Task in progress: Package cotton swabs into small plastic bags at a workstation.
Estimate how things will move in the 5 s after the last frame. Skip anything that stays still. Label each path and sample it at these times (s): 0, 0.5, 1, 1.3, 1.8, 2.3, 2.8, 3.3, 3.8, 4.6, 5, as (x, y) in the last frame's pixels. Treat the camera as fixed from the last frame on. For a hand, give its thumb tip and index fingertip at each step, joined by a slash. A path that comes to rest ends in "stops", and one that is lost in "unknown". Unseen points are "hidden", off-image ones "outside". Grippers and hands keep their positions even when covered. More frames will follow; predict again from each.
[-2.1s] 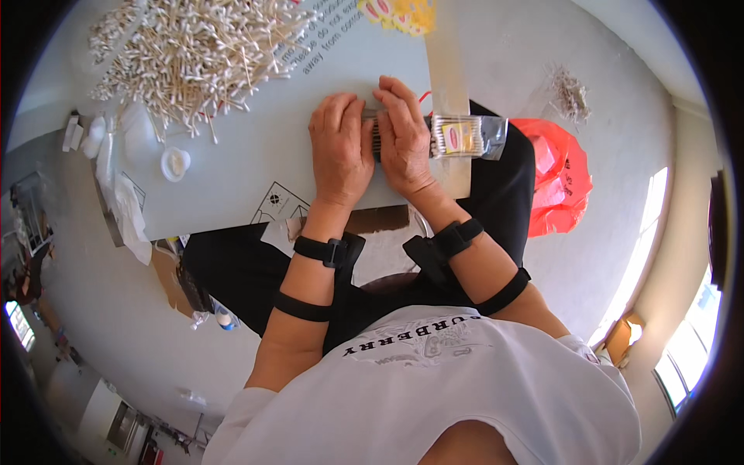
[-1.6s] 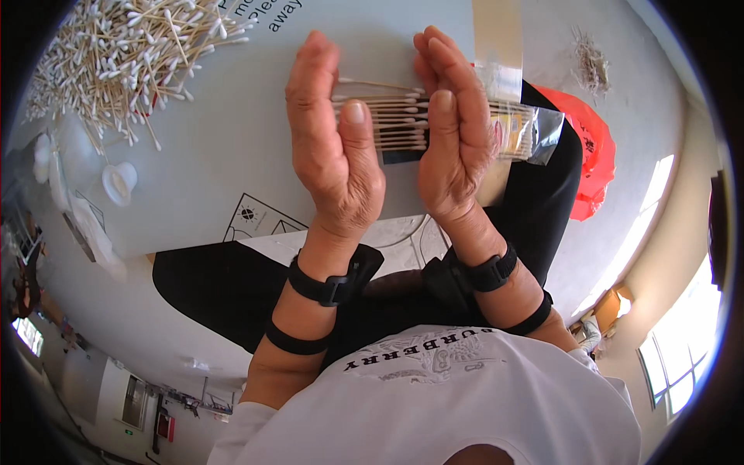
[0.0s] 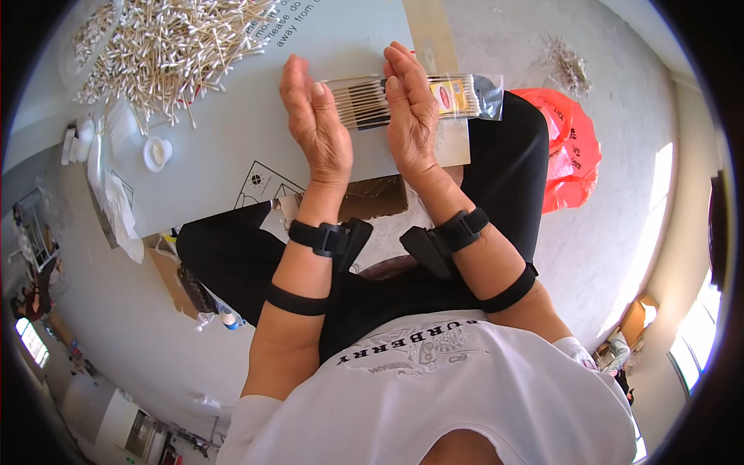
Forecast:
small clear plastic bag with yellow label: (460, 96) (460, 96) (460, 96) (460, 96) (445, 96) (442, 94) (440, 96) stops
bunch of wooden cotton swabs: (355, 102) (368, 101) (368, 100) (370, 99) (394, 96) (418, 93) (411, 99) (417, 95) (412, 96) (402, 108) (399, 100)
left hand: (321, 83)/(302, 55) (387, 132)/(358, 74) stops
right hand: (391, 77)/(389, 54) (405, 97)/(403, 78) (389, 111)/(384, 73) (396, 113)/(391, 67) (439, 90)/(441, 54) (439, 89)/(439, 53) (458, 66)/(446, 75) stops

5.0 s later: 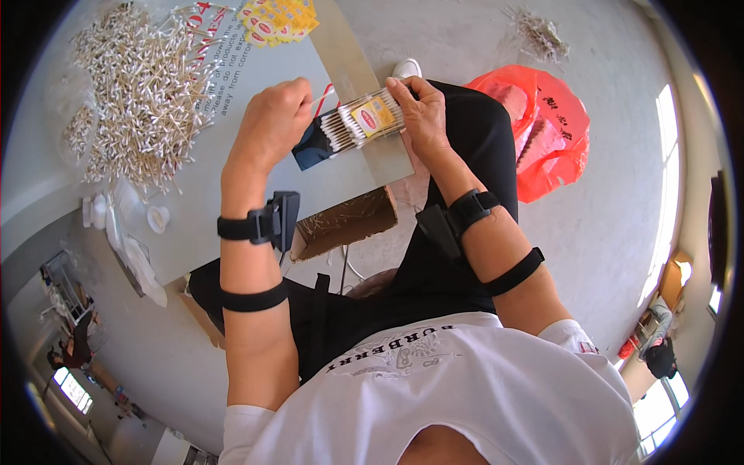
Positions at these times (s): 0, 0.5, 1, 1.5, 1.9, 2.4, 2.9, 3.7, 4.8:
bunch of wooden cotton swabs: (337, 130) (337, 130) (343, 132) (337, 134) (344, 132) (353, 126) hidden hidden hidden
left hand: (299, 106)/(299, 108) (290, 131)/(289, 131) (331, 119)/(331, 114) (329, 166)/(321, 148) (317, 120)/(294, 94) (324, 118)/(307, 92) (252, 149)/(230, 135) (228, 132)/(193, 114) (247, 157)/(247, 158)
right hand: (386, 80)/(387, 94) (387, 79)/(387, 94) (386, 80)/(388, 94) (385, 81)/(386, 93) (386, 82)/(386, 93) (397, 74)/(391, 97) (410, 71)/(427, 54) (225, 119)/(221, 107) (299, 106)/(299, 106)

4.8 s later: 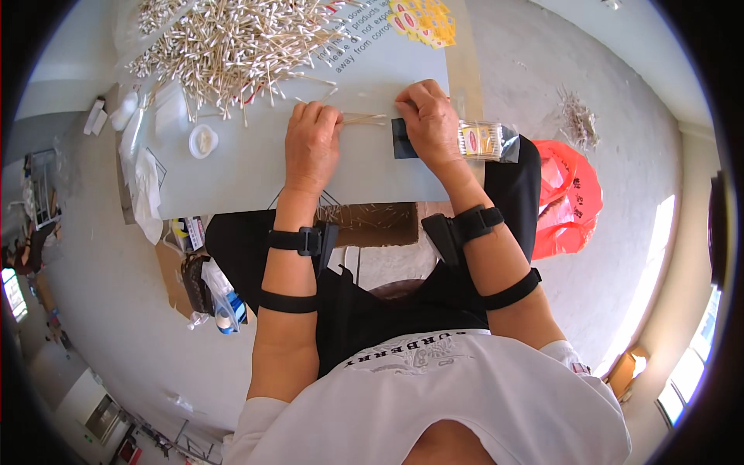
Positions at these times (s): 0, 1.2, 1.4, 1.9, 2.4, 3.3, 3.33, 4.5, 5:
bunch of wooden cotton swabs: (362, 119) (363, 124) (368, 122) (368, 122) (368, 122) (366, 129) (366, 129) (365, 138) (365, 138)
left hand: (334, 122)/(337, 123) (320, 134)/(316, 134) (303, 182)/(298, 177) (308, 117)/(306, 101) (315, 109)/(318, 105) (308, 109)/(312, 99) (305, 111)/(308, 100) (336, 94)/(336, 93) (291, 94)/(281, 97)
right hand: (403, 101)/(405, 101) (386, 134)/(390, 129) (386, 137)/(391, 124) (384, 133)/(394, 108) (385, 133)/(390, 114) (384, 139)/(388, 121) (383, 138)/(388, 118) (349, 99)/(350, 90) (362, 114)/(364, 108)

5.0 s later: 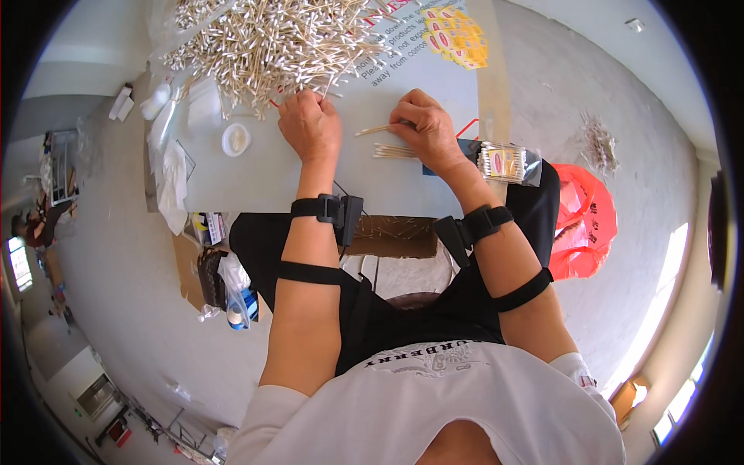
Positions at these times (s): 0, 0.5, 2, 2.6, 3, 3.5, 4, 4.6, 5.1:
bunch of wooden cotton swabs: (395, 151) (395, 151) (398, 152) (403, 157) (404, 163) stops
left hand: (326, 101)/(316, 103) (322, 73)/(318, 72) (374, 154)/(377, 141) (384, 163)/(386, 150) (375, 148)/(368, 136) (378, 141)/(375, 132) (352, 109)/(346, 93) (366, 118)/(366, 112) (396, 143)/(391, 127)
right hand: (394, 128)/(397, 122) (397, 134)/(399, 127) (416, 157)/(416, 150) (412, 163)/(418, 154) (411, 147)/(420, 137) (419, 103)/(426, 104) (402, 110)/(407, 103) (408, 91)/(410, 90) (408, 91)/(411, 91)

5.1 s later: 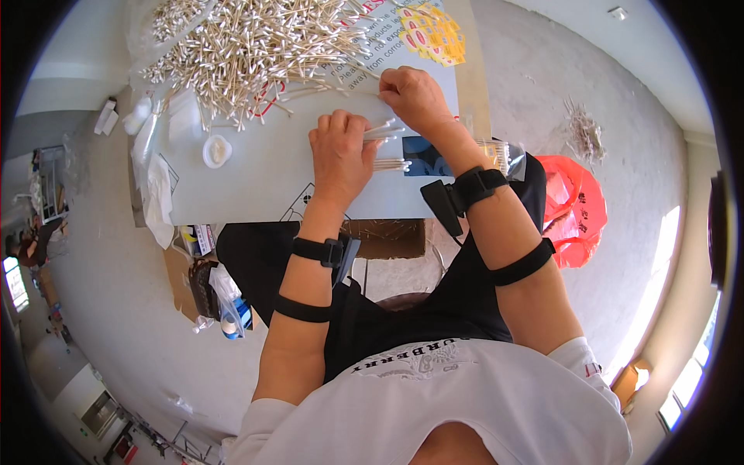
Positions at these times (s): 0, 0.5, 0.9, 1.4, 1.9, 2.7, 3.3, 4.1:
bunch of wooden cotton swabs: (387, 165) (387, 165) (387, 165) (387, 165) (382, 152) (389, 150) (399, 149) (398, 148)
left hand: (375, 145)/(368, 129) (315, 103)/(318, 89) (327, 98)/(325, 83) (358, 121)/(358, 106) (358, 137)/(356, 109) (389, 155)/(365, 116) (400, 169)/(377, 118) (403, 174)/(382, 126)
right hand: (384, 92)/(387, 91) (342, 98)/(354, 81) (372, 81)/(374, 73) (370, 94)/(371, 89) (405, 123)/(398, 109) (430, 121)/(419, 104) (424, 156)/(422, 142) (418, 161)/(422, 130)

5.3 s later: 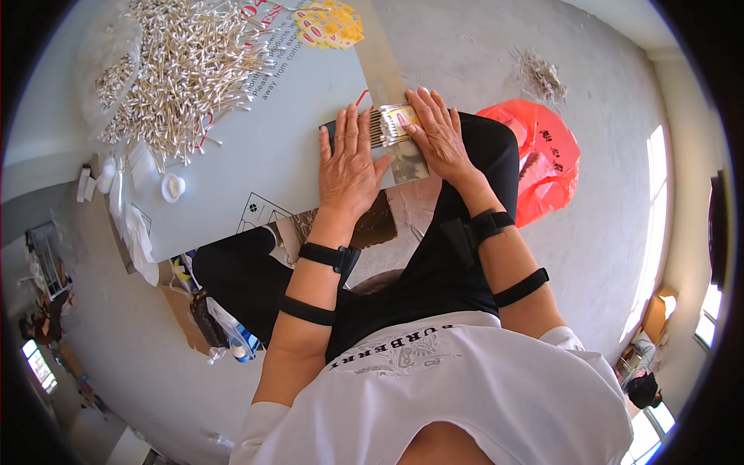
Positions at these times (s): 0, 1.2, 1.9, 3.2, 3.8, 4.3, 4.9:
right hand: (406, 126)/(411, 93) (428, 102)/(424, 105) (420, 108)/(420, 109) (416, 107)/(417, 108) (422, 105)/(421, 107) (433, 100)/(418, 110) (420, 120)/(432, 80)

